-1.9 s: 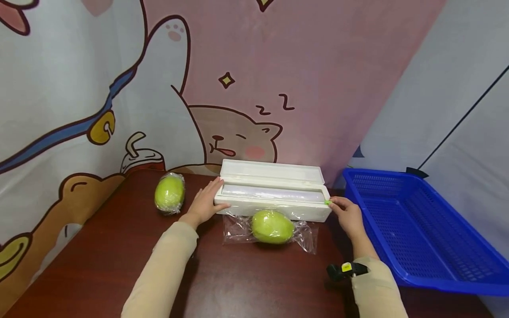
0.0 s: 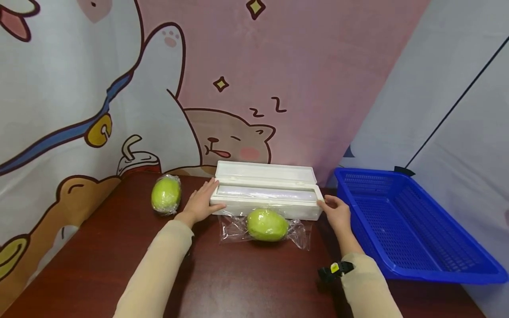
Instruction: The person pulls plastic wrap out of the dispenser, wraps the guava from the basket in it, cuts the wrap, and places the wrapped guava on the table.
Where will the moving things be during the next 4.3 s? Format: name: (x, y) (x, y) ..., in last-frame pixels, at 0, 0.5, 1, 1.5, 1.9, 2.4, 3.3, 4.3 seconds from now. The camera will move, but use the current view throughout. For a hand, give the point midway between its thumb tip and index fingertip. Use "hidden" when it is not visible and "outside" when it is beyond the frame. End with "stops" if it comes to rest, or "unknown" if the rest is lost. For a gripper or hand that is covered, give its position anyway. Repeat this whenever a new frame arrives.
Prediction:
right hand: (328, 200) (318, 214) (320, 218) (320, 215) (319, 209) (312, 217) (317, 208) (321, 221)

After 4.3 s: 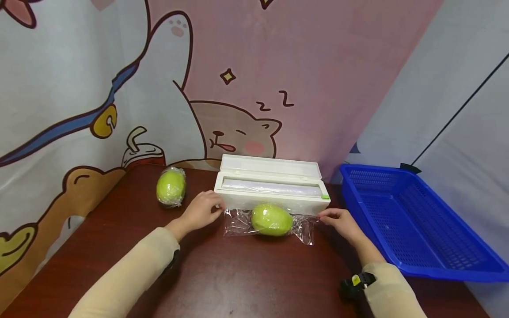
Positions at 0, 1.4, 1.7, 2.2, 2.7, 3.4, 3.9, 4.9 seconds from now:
green guava: (272, 220) (272, 219) (271, 219) (268, 219) (264, 223) stops
clear plastic wrap sheet: (270, 223) (272, 220) (271, 220) (265, 220) (261, 223) (258, 225) (260, 225) (267, 225)
left hand: (229, 211) (275, 214) (274, 217) (252, 218) (239, 216) (246, 212) (261, 213) (264, 222)
right hand: (325, 217) (283, 220) (282, 220) (280, 221) (278, 225) (272, 228) (271, 228) (300, 223)

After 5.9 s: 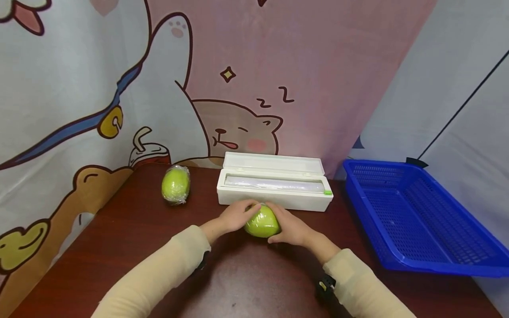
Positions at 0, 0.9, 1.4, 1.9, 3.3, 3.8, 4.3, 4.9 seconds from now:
green guava: (262, 221) (260, 221) (261, 221) (262, 222) (266, 226) (267, 225) (266, 225) (244, 199)
clear plastic wrap sheet: (262, 221) (260, 221) (261, 221) (262, 222) (265, 226) (266, 227) (266, 227) (244, 201)
left hand: (268, 208) (259, 216) (266, 210) (261, 223) (253, 225) (263, 212) (263, 214) (238, 191)
right hand: (272, 222) (269, 222) (272, 219) (277, 216) (287, 223) (288, 220) (279, 219) (257, 192)

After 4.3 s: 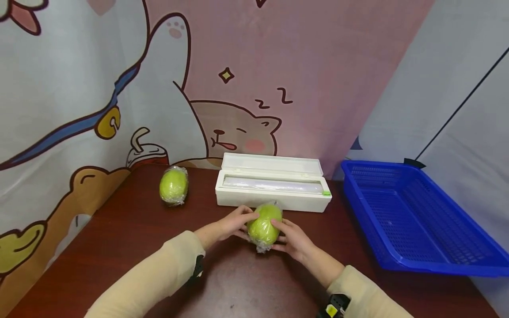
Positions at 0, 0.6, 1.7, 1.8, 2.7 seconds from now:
green guava: (265, 226) (243, 200) (198, 174) (199, 175) (200, 184)
clear plastic wrap sheet: (265, 228) (243, 202) (198, 175) (199, 176) (200, 185)
left hand: (262, 215) (237, 192) (192, 167) (192, 170) (194, 178)
right hand: (278, 220) (256, 193) (210, 169) (209, 170) (210, 180)

